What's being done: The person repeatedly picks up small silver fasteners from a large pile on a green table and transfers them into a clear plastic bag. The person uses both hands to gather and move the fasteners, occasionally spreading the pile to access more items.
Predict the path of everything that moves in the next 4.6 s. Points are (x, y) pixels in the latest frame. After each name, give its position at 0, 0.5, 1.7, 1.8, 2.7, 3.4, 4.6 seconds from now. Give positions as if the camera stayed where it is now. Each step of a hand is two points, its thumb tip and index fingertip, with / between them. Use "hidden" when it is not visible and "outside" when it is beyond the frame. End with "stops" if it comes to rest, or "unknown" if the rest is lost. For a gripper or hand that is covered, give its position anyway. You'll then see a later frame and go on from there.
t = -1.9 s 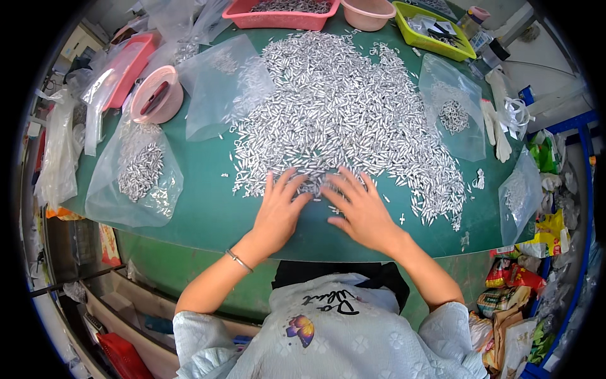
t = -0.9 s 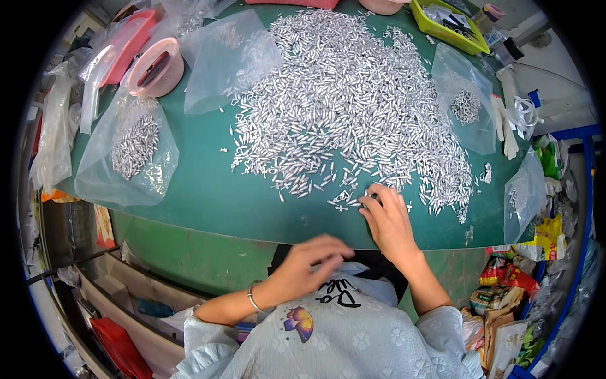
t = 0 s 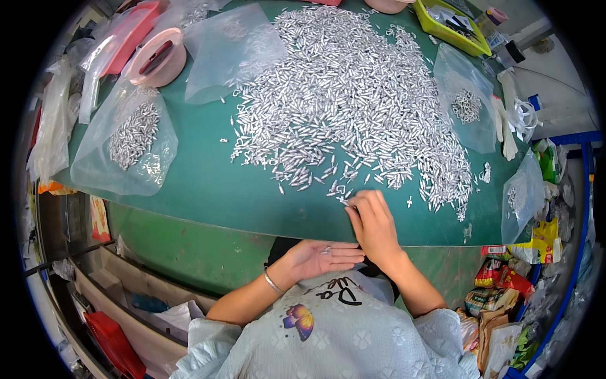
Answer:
handful of small silver fasteners: (326, 251) (323, 250) (332, 252) (332, 251) (338, 250) (342, 249) (335, 249)
left hand: (336, 236)/(357, 245) (335, 237)/(354, 241) (335, 241)/(351, 242) (337, 239)/(356, 242) (338, 223)/(365, 235) (338, 223)/(367, 234) (331, 223)/(365, 238)
right hand: (348, 211)/(352, 204) (350, 199)/(351, 192) (356, 194)/(352, 168) (357, 216)/(352, 189) (360, 220)/(358, 201) (371, 229)/(369, 220) (353, 210)/(361, 193)

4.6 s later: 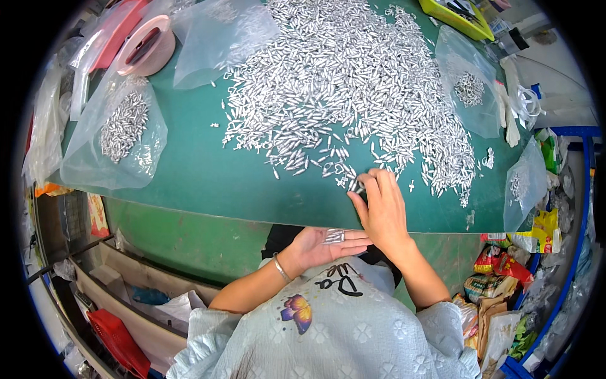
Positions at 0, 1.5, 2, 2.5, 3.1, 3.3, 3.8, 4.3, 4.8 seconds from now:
handful of small silver fasteners: (334, 236) (334, 236) (335, 236) (334, 237) (320, 237) (316, 237) (316, 236) (315, 236) (297, 239)
left hand: (330, 208)/(365, 224) (330, 207)/(365, 219) (332, 206)/(367, 220) (327, 209)/(359, 217) (320, 220)/(343, 225) (317, 220)/(344, 228) (320, 216)/(345, 224) (319, 219)/(343, 225) (301, 224)/(323, 230)
right hand: (352, 195)/(360, 177) (355, 186)/(360, 178) (371, 185)/(373, 178) (347, 232)/(345, 222) (330, 214)/(331, 207) (330, 181)/(336, 174) (346, 172)/(352, 167) (362, 162)/(365, 157) (302, 175)/(304, 153)

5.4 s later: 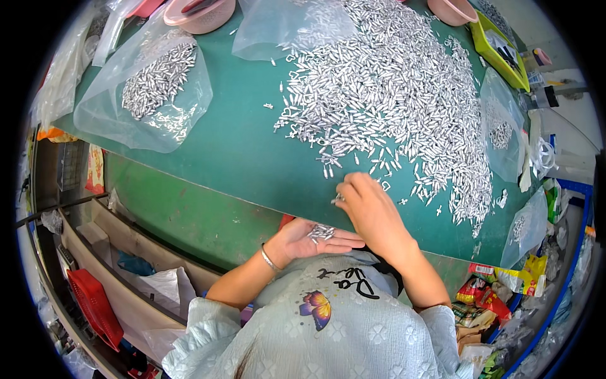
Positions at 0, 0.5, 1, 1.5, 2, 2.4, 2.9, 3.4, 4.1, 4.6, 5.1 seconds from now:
left hand: (325, 204)/(356, 222) (326, 203)/(357, 219) (327, 213)/(353, 225) (329, 209)/(353, 222) (324, 214)/(352, 225) (321, 215)/(345, 220) (333, 214)/(359, 227) (325, 219)/(350, 224) (339, 218)/(351, 224) (340, 222)/(349, 225) (325, 220)/(342, 221)
right hand: (341, 208)/(342, 192) (351, 195)/(355, 182) (345, 206)/(350, 194) (326, 175)/(337, 160) (349, 193)/(352, 185) (335, 243)/(333, 231) (377, 184)/(383, 175) (336, 240)/(334, 227) (381, 205)/(380, 187) (343, 233)/(341, 221) (332, 227)/(332, 217)

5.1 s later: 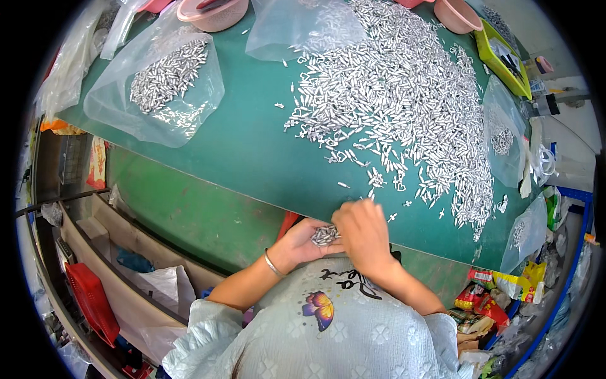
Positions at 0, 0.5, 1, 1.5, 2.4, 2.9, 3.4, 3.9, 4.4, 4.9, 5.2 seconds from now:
left hand: (329, 220)/(346, 222) (341, 222)/(362, 231) (337, 224)/(351, 228) (329, 223)/(348, 225) (330, 223)/(350, 226) (341, 225)/(359, 229) (342, 226)/(358, 229) (330, 215)/(349, 223) (335, 215)/(358, 225) (340, 218)/(356, 226) (339, 220)/(354, 227)
right hand: (337, 227)/(337, 217) (378, 213)/(376, 200) (346, 170)/(352, 158) (342, 243)/(339, 228) (344, 253)/(341, 241) (384, 178)/(388, 177) (381, 179)/(387, 167) (340, 242)/(339, 228) (368, 206)/(371, 196) (352, 163)/(357, 139) (364, 196)/(365, 173)

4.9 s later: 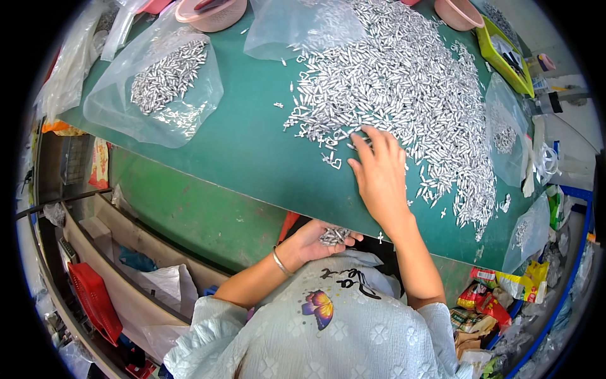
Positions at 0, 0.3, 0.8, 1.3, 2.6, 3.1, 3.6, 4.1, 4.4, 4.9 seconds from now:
handful of small silver fasteners: (334, 237) (333, 238) (322, 237) (327, 237) (332, 239) (330, 237) (328, 238) (332, 235) (333, 236) (327, 238)
left hand: (341, 217)/(357, 225) (341, 220)/(356, 226) (324, 218)/(341, 221) (337, 221)/(349, 225) (334, 221)/(351, 227) (338, 220)/(353, 226) (329, 221)/(347, 224) (336, 218)/(350, 223) stops
right hand: (353, 162)/(357, 139) (365, 195)/(366, 173) (333, 240)/(331, 230) (360, 182)/(360, 165) (345, 217)/(342, 204) (348, 161)/(350, 154) (342, 242)/(341, 236) (352, 167)/(354, 158) (346, 188)/(349, 180) (390, 216)/(391, 212)

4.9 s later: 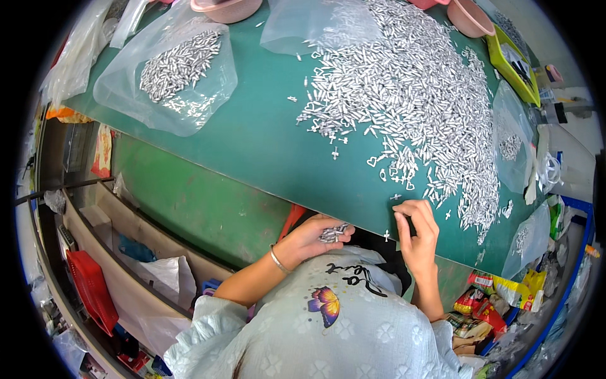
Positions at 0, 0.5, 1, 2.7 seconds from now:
handful of small silver fasteners: (332, 234) (352, 242) (226, 154) hidden
left hand: (342, 217)/(354, 222) (365, 225)/(375, 234) (222, 129)/(239, 116) (418, 188)/(442, 167)
right hand: (397, 215)/(399, 211) (406, 209)/(414, 205) (418, 200)/(419, 195) (434, 181)/(451, 164)

